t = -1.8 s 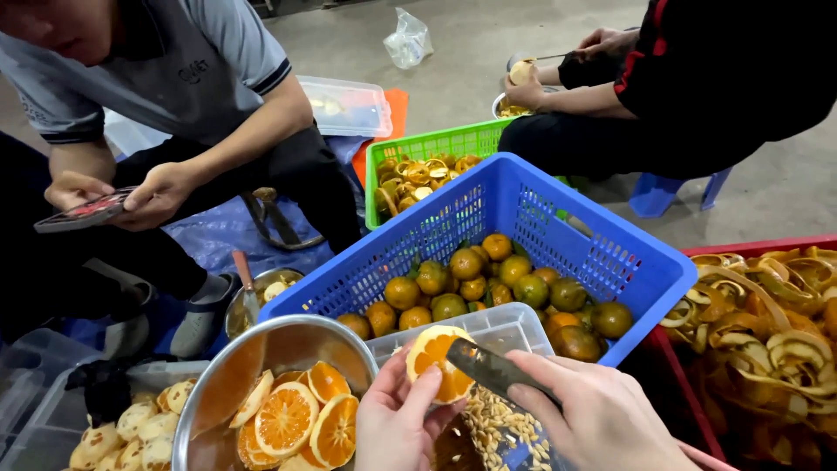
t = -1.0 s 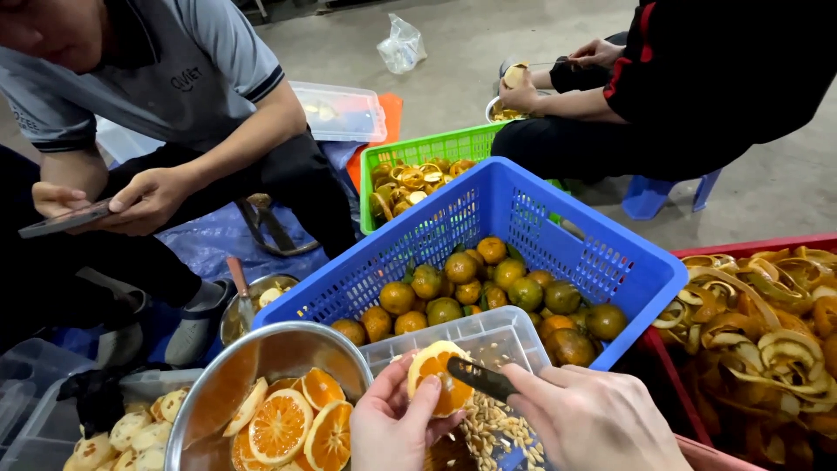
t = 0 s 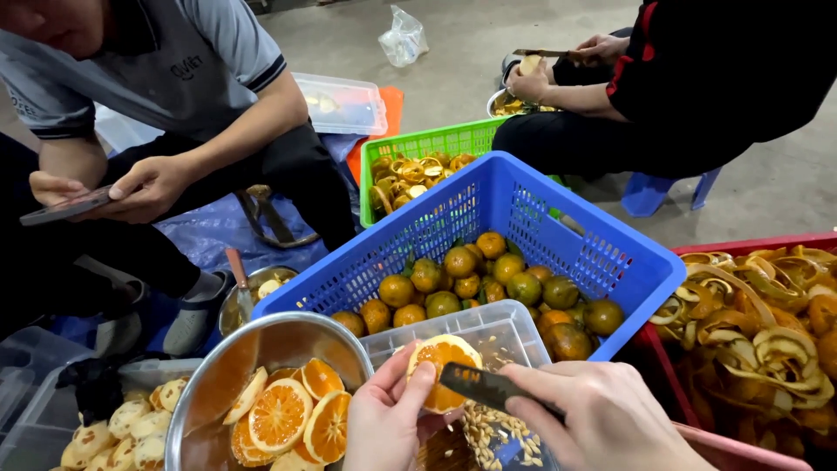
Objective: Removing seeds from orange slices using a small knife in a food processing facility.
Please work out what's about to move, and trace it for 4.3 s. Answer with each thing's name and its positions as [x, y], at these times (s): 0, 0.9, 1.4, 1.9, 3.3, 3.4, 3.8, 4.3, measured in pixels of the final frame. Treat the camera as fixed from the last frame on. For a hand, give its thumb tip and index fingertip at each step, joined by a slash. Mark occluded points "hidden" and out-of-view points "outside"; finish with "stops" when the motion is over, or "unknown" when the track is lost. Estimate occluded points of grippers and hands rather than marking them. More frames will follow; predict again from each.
knife with pink handle: [517, 398] [520, 397] [547, 373] [545, 382] stops
round orange slice: [445, 372] [450, 380] [445, 369] [429, 366] [434, 348] stops
right hand: [515, 400]/[502, 377] [520, 399]/[509, 379] [535, 380]/[531, 344] [530, 392]/[526, 355] stops

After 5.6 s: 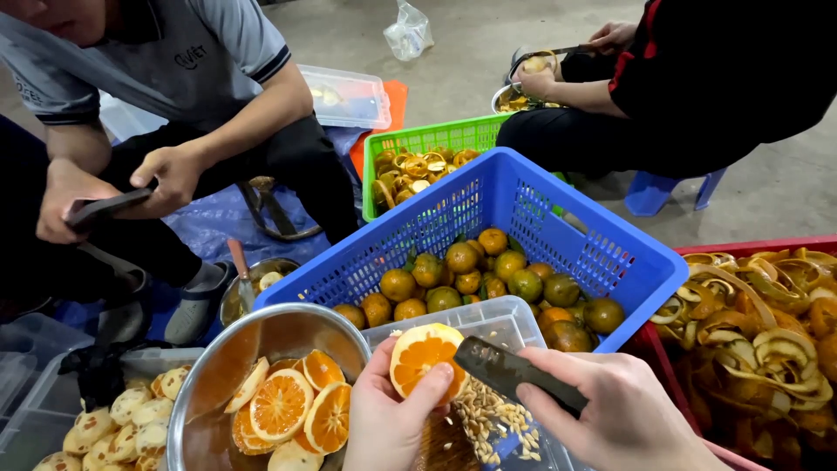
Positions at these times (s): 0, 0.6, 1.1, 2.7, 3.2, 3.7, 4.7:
knife with pink handle: [539, 385] [557, 368] [553, 364] [549, 363] [517, 414] [513, 407] [508, 397]
round orange slice: [428, 362] [407, 361] [299, 463] stops
orange end piece with white pith: [247, 385] [247, 385] [247, 385] [254, 358] [245, 372] stops
left hand: [448, 365]/[427, 339] [408, 352]/[400, 331] [264, 423]/[278, 424] [271, 378]/[280, 362] [431, 414]/[442, 399] [457, 373]/[459, 381] [246, 372]/[235, 382]
right hand: [527, 391]/[520, 362] [543, 380]/[532, 355] [539, 371]/[543, 343] [532, 373]/[533, 340] [525, 434]/[502, 409] [542, 396]/[527, 371] [511, 399]/[500, 365]

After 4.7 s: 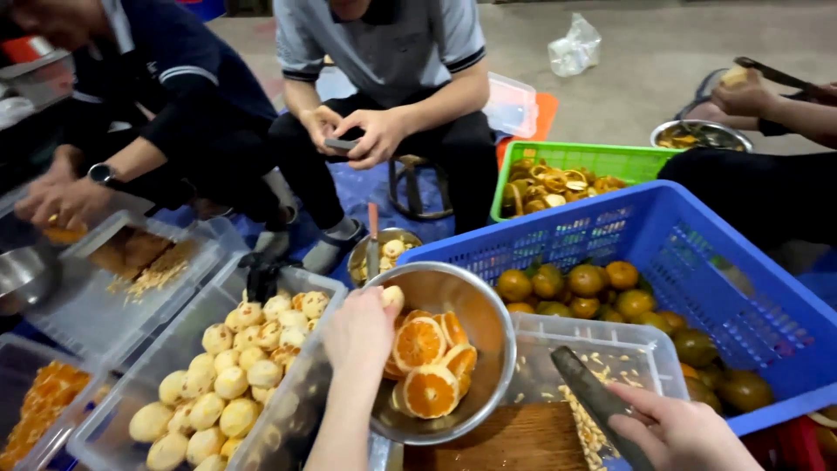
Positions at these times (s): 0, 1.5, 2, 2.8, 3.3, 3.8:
knife with pink handle: [612, 421] [628, 459] outside [638, 438] [639, 404] [696, 394]
orange end piece with white pith: [391, 300] [378, 311] [389, 318] [384, 322] stops
left hand: [392, 304]/[380, 309] [384, 319]/[372, 316] [409, 315]/[397, 299] [593, 373]/[575, 337] [572, 342]/[570, 354] [400, 308]/[406, 296]
right hand: [618, 423]/[610, 389] [627, 434]/[603, 418] outside/[657, 464] [615, 427]/[585, 423] [651, 416]/[609, 408] [694, 370]/[672, 384]

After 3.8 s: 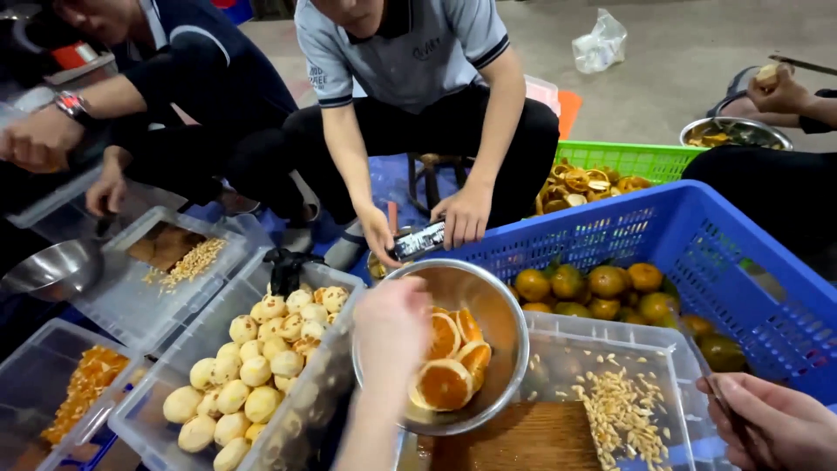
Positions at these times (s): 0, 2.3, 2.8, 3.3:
knife with pink handle: [722, 399] hidden hidden [655, 443]
left hand: [419, 302]/[425, 291] [302, 351]/[283, 355] unknown

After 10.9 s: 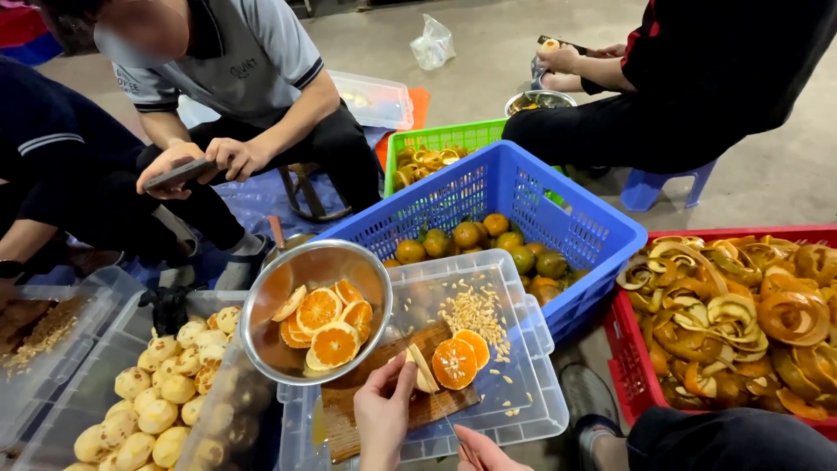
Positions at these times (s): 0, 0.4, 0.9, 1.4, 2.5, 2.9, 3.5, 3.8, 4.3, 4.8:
knife with pink handle: [447, 419] [446, 414] [436, 409] [442, 406] hidden hidden [494, 279] [500, 265] [526, 290] [494, 304]
peeled orange: [417, 370] [420, 372] [418, 371] [420, 370] [407, 373] [381, 386] [375, 379] [375, 379] [375, 379] hidden
small orange slice: [473, 348] [473, 348] [473, 348] [473, 348] [473, 348] [473, 348] [473, 348] [473, 348] [462, 330] [446, 304]
left hand: [412, 365]/[408, 355] [414, 368]/[409, 356] [409, 367]/[406, 357] [414, 366]/[410, 357] [402, 360]/[397, 357] [371, 390]/[367, 370] [457, 376]/[455, 359] [455, 361]/[429, 345] [459, 340]/[444, 322] [449, 326]/[429, 300]
right hand: [463, 466]/[457, 431] [447, 435]/[445, 411] [438, 437]/[437, 409] [436, 419]/[431, 396] unknown

